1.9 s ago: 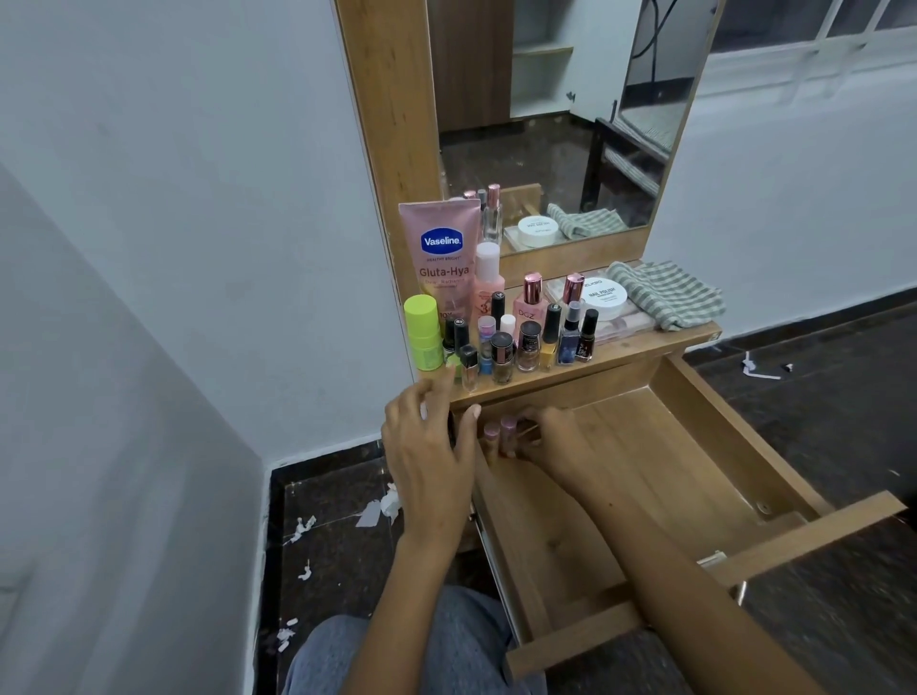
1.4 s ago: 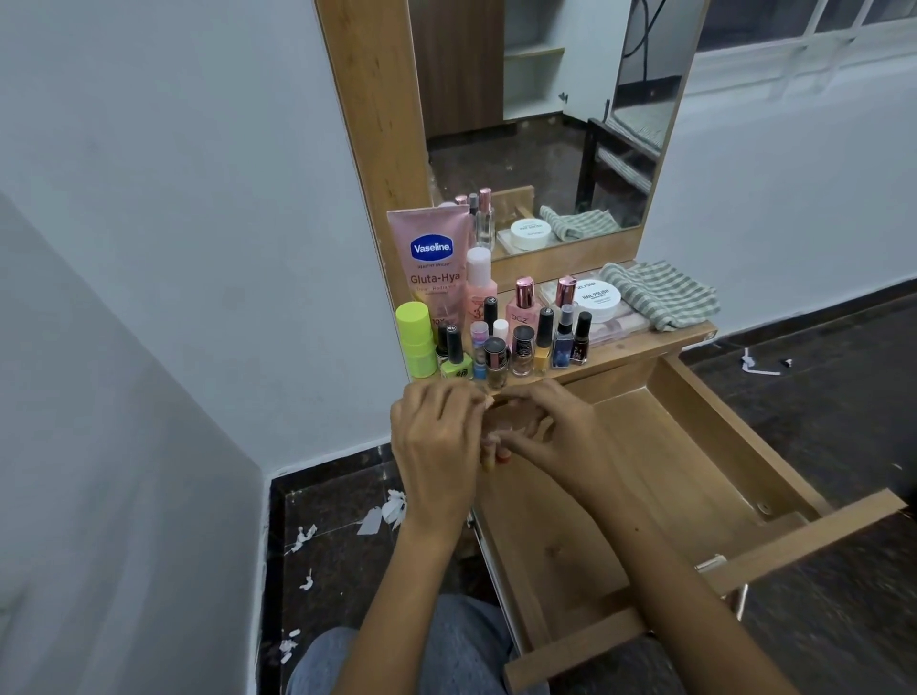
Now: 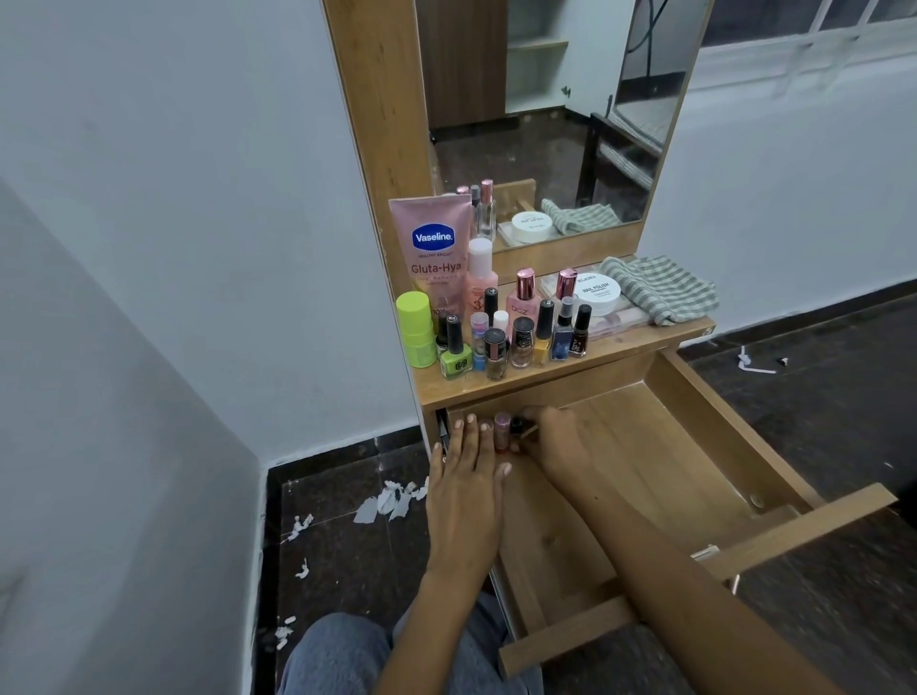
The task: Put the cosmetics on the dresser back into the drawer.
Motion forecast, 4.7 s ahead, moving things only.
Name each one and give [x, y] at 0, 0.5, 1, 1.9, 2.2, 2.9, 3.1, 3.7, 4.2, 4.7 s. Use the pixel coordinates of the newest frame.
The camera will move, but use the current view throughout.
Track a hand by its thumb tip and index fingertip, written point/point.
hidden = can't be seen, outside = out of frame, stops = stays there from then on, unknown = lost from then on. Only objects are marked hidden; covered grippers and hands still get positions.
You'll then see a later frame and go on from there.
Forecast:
dark blue bottle with gray cap: [563, 330] [563, 330] [567, 339] [534, 423] stops
blue nail polish with lilac cap: [479, 340] [479, 340] [479, 340] [479, 340] [479, 340] [478, 343] [478, 344] [482, 357] [505, 400] [553, 422]
left hand: [501, 461]/[484, 440] [530, 452]/[521, 424] [536, 457]/[526, 437] [518, 456]/[520, 433] [475, 434]/[472, 409] [445, 368]/[462, 317] [460, 356]/[461, 330] [476, 354]/[471, 349] [509, 403]/[500, 384] [488, 469]/[481, 445]
right hand: [520, 442]/[513, 426] [576, 376]/[582, 357] [555, 349]/[574, 322] [539, 426]/[537, 413] [531, 439]/[528, 417] [551, 406]/[553, 394] [544, 403]/[547, 394] [503, 412]/[504, 390] [506, 413]/[507, 397] [551, 431]/[546, 420]

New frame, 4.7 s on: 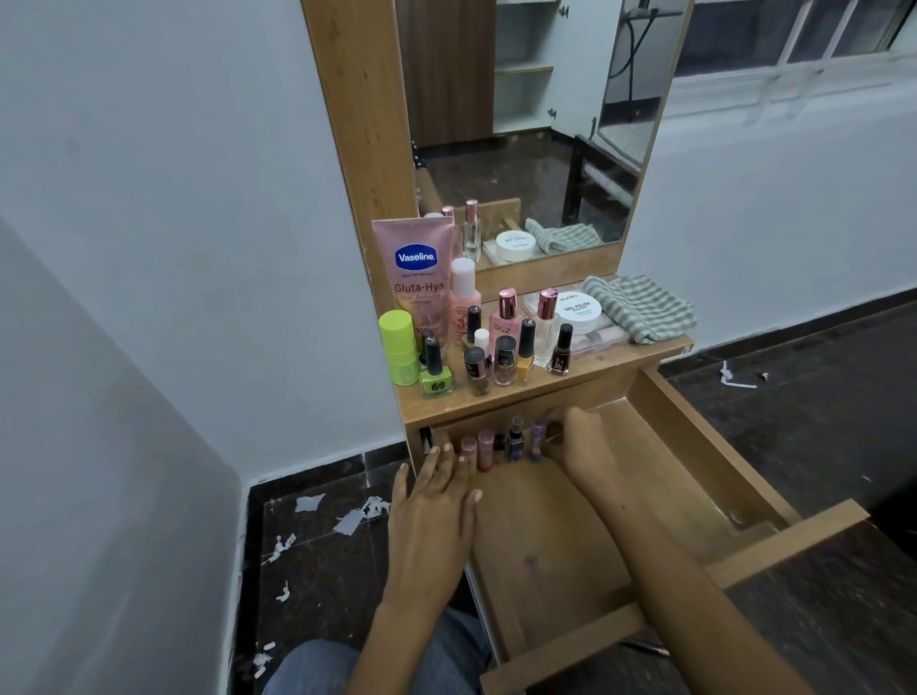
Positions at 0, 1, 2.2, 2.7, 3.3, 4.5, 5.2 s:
green nail polish with black cap: [434, 371] [443, 376] [483, 488] stops
glitter nail polish with wide dark cap: [476, 371] [476, 371] [476, 371] [476, 371] [493, 414] [494, 485] [494, 485]
clear nail polish with black cap: [424, 353] [424, 353] [424, 353] [424, 353] [424, 353] hidden [524, 443]
left hand: [471, 488]/[464, 464] [430, 391]/[428, 338] [438, 472]/[444, 449] [440, 408]/[435, 369] [503, 413]/[493, 397] [422, 406]/[428, 337] [510, 424]/[520, 400]
right hand: [536, 449]/[531, 438] [507, 465]/[500, 441] [488, 495]/[477, 471] [505, 466]/[497, 457] [494, 443]/[508, 408] [525, 472]/[508, 451] [502, 452]/[504, 423]

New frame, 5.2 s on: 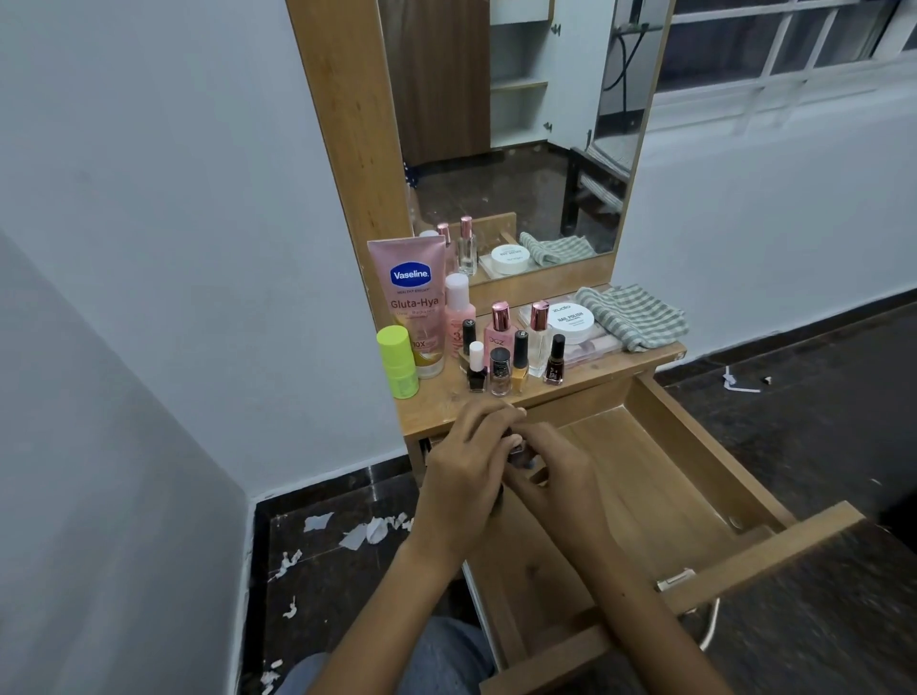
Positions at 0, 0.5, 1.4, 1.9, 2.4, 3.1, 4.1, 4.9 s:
clear nail polish with black cap: [517, 451] [522, 487] [512, 489] stops
glitter nail polish with wide dark cap: [499, 371] [499, 371] [499, 377] [537, 458] [539, 477] [531, 481] stops
dark nail polish with white cap: [476, 365] [476, 365] [476, 365] [476, 365] [476, 365] [480, 367] [573, 460] [548, 475]
left hand: [504, 433]/[513, 410] [454, 445]/[457, 419] [498, 395]/[500, 373] [531, 453]/[541, 428] [458, 425]/[459, 403] [485, 380]/[476, 344] [474, 453]/[460, 406] [461, 455]/[455, 400]
right hand: [498, 461]/[499, 432] [526, 489]/[525, 473] [538, 450]/[534, 437] [510, 459]/[511, 440] [541, 487]/[532, 476] [538, 445]/[535, 436] [561, 469]/[569, 474] [561, 487]/[556, 486]

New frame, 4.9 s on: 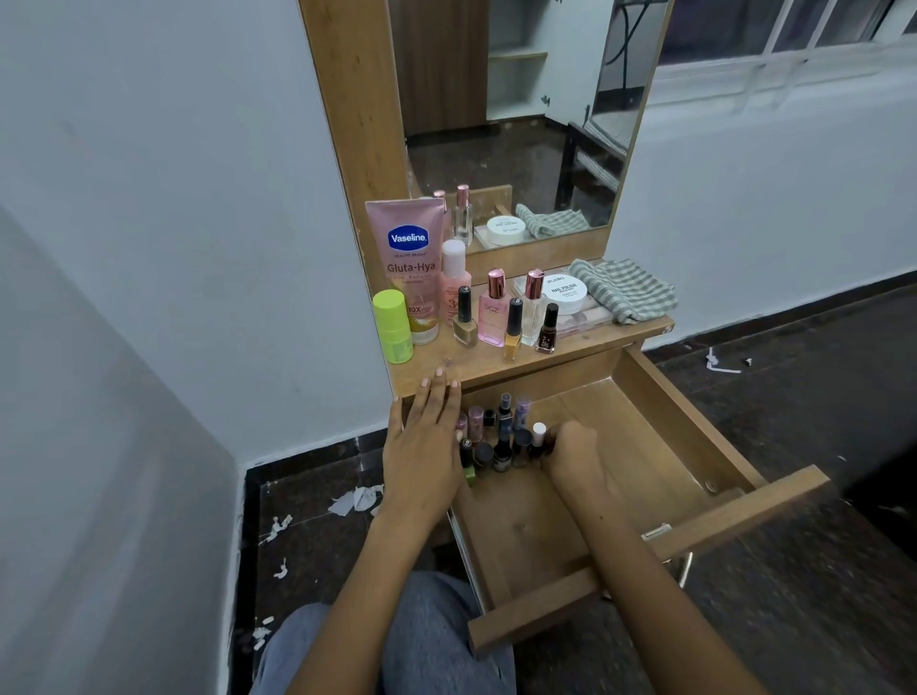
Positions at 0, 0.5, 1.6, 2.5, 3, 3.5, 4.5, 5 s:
dark nail polish with white cap: [537, 440] [536, 442] [479, 487] stops
dark maroon nail polish with black cap: [547, 328] [547, 328] [547, 328] [548, 330] [507, 487] [498, 490] stops
yellow nail polish with black cap: [513, 328] [513, 328] [513, 328] [513, 328] [513, 328] [513, 328] [529, 423] [516, 478]
left hand: [454, 418]/[450, 364] [451, 424]/[450, 365] [452, 445]/[459, 404] [479, 489]/[476, 481] [476, 482]/[475, 474] [475, 475]/[477, 460] [469, 455]/[470, 435] [463, 410]/[465, 385]
right hand: [549, 452]/[544, 452] [543, 450]/[532, 431] [481, 486]/[472, 478] [537, 334]/[554, 310] [509, 491]/[497, 471] [514, 454]/[504, 437] [527, 436]/[530, 408] [519, 487]/[514, 460]

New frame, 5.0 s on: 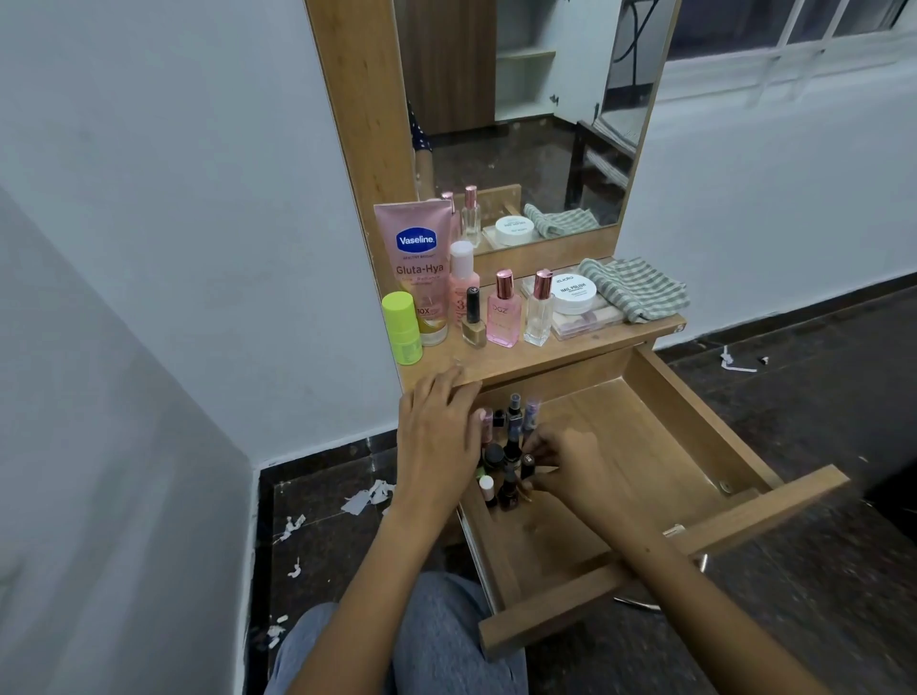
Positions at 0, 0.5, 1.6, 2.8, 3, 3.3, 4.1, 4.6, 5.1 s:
beige nail polish with black cap: [473, 318] hidden [566, 430] [544, 471] stops
lime green bottle: [403, 328] [403, 328] [403, 328] [403, 328] [403, 328] [403, 328] [403, 328] [405, 335] [519, 431]
left hand: [472, 411]/[474, 387] [467, 337]/[470, 284] [533, 444]/[525, 412] [487, 473]/[492, 458] [482, 468]/[484, 453] [485, 464]/[485, 446] [420, 352]/[383, 317] [428, 341]/[394, 328] [526, 451]/[507, 401]
right hand: [529, 488]/[524, 461] [539, 446]/[542, 437] [555, 432]/[563, 417] [554, 475]/[552, 448] [563, 450]/[547, 434] [564, 442]/[547, 432] [500, 408]/[485, 401] [515, 415]/[506, 402] [504, 444]/[518, 400]

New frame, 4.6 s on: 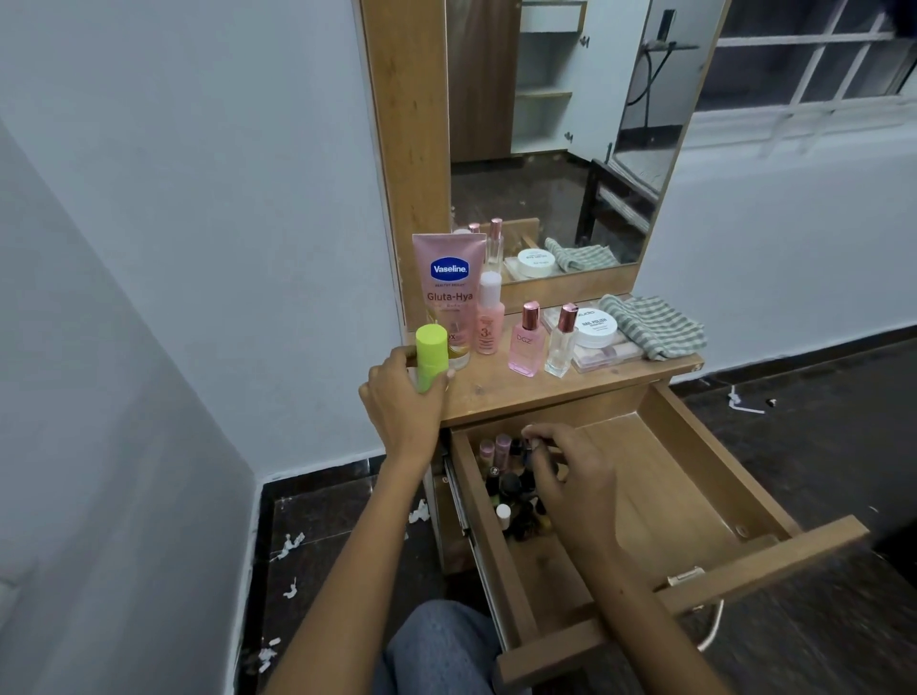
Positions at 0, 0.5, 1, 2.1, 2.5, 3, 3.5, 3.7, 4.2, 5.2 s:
lime green bottle: [431, 358] [545, 461] [535, 551] [525, 546] stops
pink perfume bottle: [527, 342] [527, 342] [527, 342] [527, 342] [527, 343] [545, 386] [577, 539] [565, 536] [571, 543] [554, 543]
left hand: [453, 366]/[420, 351] [550, 481]/[532, 430] [501, 489]/[505, 466] [512, 452]/[488, 407] [513, 451]/[491, 400] [507, 442]/[490, 394] stops
right hand: [538, 444]/[529, 431] [531, 473]/[546, 430] [539, 566]/[530, 529] [533, 355]/[543, 305] [522, 357]/[534, 310] [549, 392]/[556, 340] [582, 540]/[558, 498] [567, 536]/[552, 498] [558, 558]/[569, 530] [580, 411]/[595, 392]

